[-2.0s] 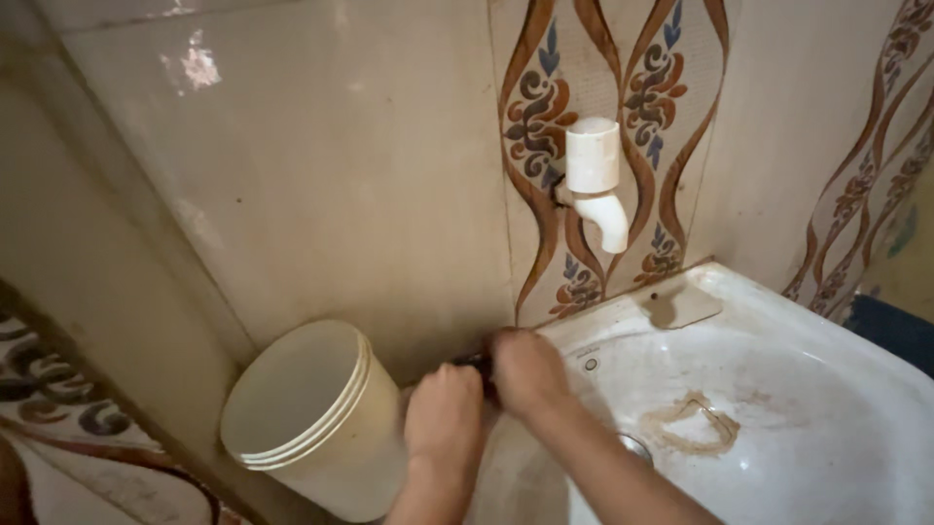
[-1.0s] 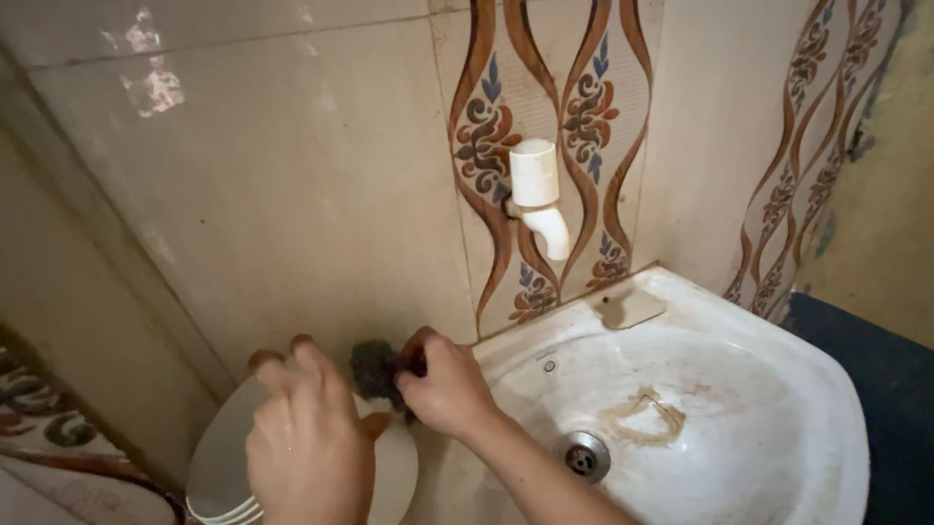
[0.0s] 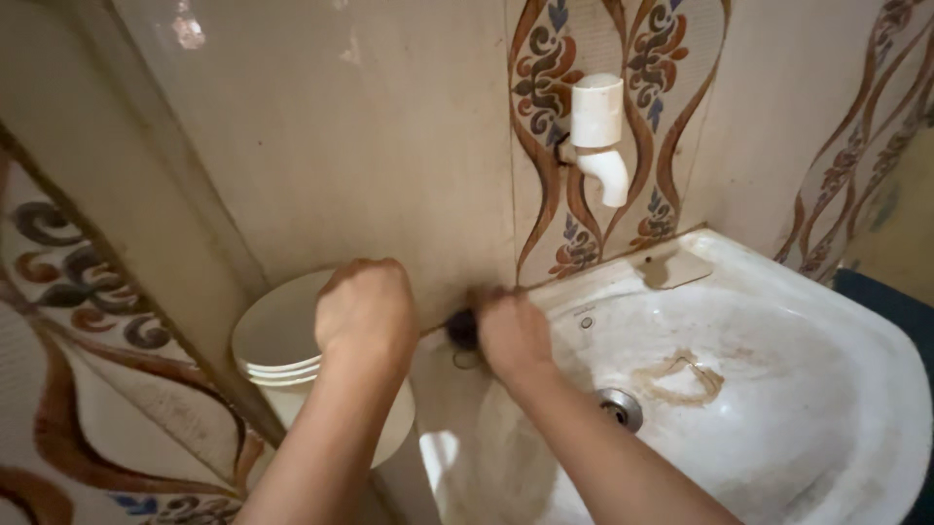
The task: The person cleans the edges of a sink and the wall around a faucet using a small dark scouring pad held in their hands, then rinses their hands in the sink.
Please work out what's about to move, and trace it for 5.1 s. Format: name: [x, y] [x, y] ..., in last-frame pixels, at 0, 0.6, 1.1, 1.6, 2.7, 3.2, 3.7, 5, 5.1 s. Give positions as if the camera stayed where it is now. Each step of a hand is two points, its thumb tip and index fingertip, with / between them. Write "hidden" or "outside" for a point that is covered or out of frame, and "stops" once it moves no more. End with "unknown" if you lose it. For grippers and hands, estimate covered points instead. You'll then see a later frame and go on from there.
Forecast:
dark scouring pad: [464, 328] [420, 342] [493, 306] [419, 340] [495, 311] [451, 339] [482, 345] hidden hidden
white plastic bucket: [309, 372] [304, 365] [305, 356] [299, 363] [305, 367] [302, 369] [311, 326] stops
left hand: [390, 304]/[387, 294] [382, 304]/[380, 300] [384, 305]/[377, 298] [379, 302]/[379, 301] [385, 293]/[382, 292] [378, 300]/[368, 296] [473, 364]/[467, 335] [448, 328]/[442, 321] [462, 323]/[456, 315]
right hand: [487, 316]/[480, 304] [422, 341]/[433, 335] [518, 305]/[514, 298] [421, 338]/[429, 338] [512, 313]/[512, 303] [476, 353]/[478, 341] [490, 349]/[472, 330] [445, 307]/[449, 308] [460, 296]/[459, 293]

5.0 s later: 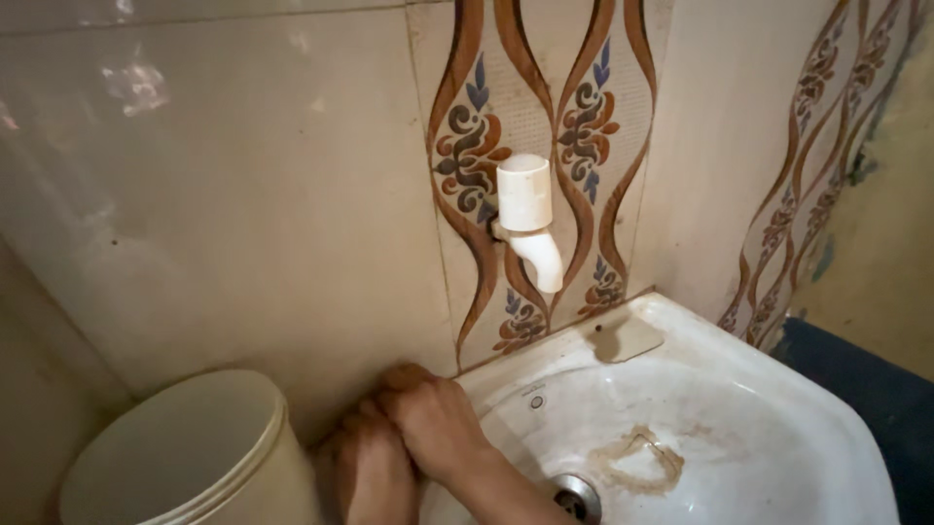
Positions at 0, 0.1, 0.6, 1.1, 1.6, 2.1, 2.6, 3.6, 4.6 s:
dark scouring pad: hidden hidden hidden [394, 401] [396, 386] [405, 326] [397, 252] [436, 256] [422, 228]
left hand: [388, 418]/[382, 411] [404, 411]/[398, 403] [394, 409]/[385, 392] [375, 417]/[366, 384] [382, 403]/[375, 369] [377, 320]/[380, 313] [378, 268]/[382, 245] [417, 258]/[420, 243] [401, 230]/[404, 210]
right hand: [377, 408]/[383, 406] [394, 394]/[394, 389] [400, 389]/[396, 387] [390, 374]/[385, 367] [402, 372]/[385, 351] [417, 326]/[401, 299] [418, 253]/[404, 234] [457, 254]/[445, 227] [441, 238]/[426, 192]

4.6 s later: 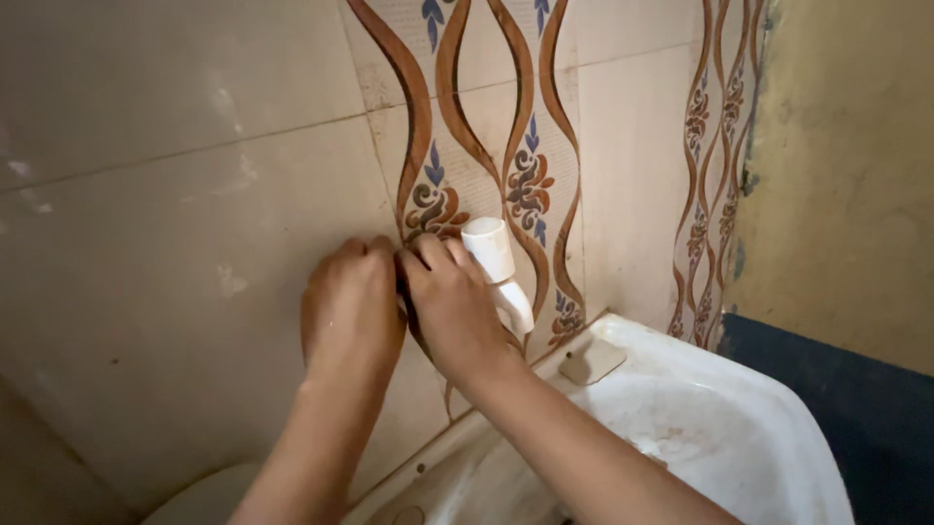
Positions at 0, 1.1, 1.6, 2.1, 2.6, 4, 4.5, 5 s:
dark scouring pad: [401, 287] [378, 321] [404, 420] hidden hidden hidden hidden hidden
left hand: [382, 292]/[382, 274] [342, 306]/[350, 313] [378, 405]/[379, 397] [363, 351]/[363, 351] [420, 421]/[420, 426] [480, 475]/[484, 481] [536, 432]/[534, 431] [514, 454]/[509, 454]
right hand: [419, 294]/[401, 256] [381, 329]/[368, 307] [399, 414]/[379, 379] [386, 376]/[382, 358] [424, 413]/[420, 406] [486, 458]/[472, 448] [547, 418]/[543, 415] [540, 442]/[531, 431]

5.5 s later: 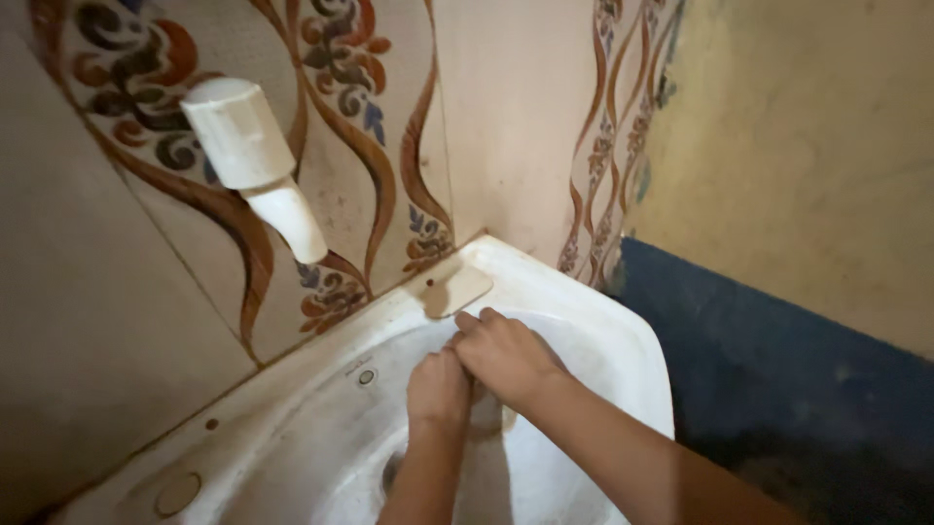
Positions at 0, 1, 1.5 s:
left hand: [458, 368]/[456, 366] [409, 441]/[412, 441] [486, 442]/[466, 432]
right hand: [476, 355]/[468, 352] [495, 422]/[483, 407] [470, 413]/[467, 412]

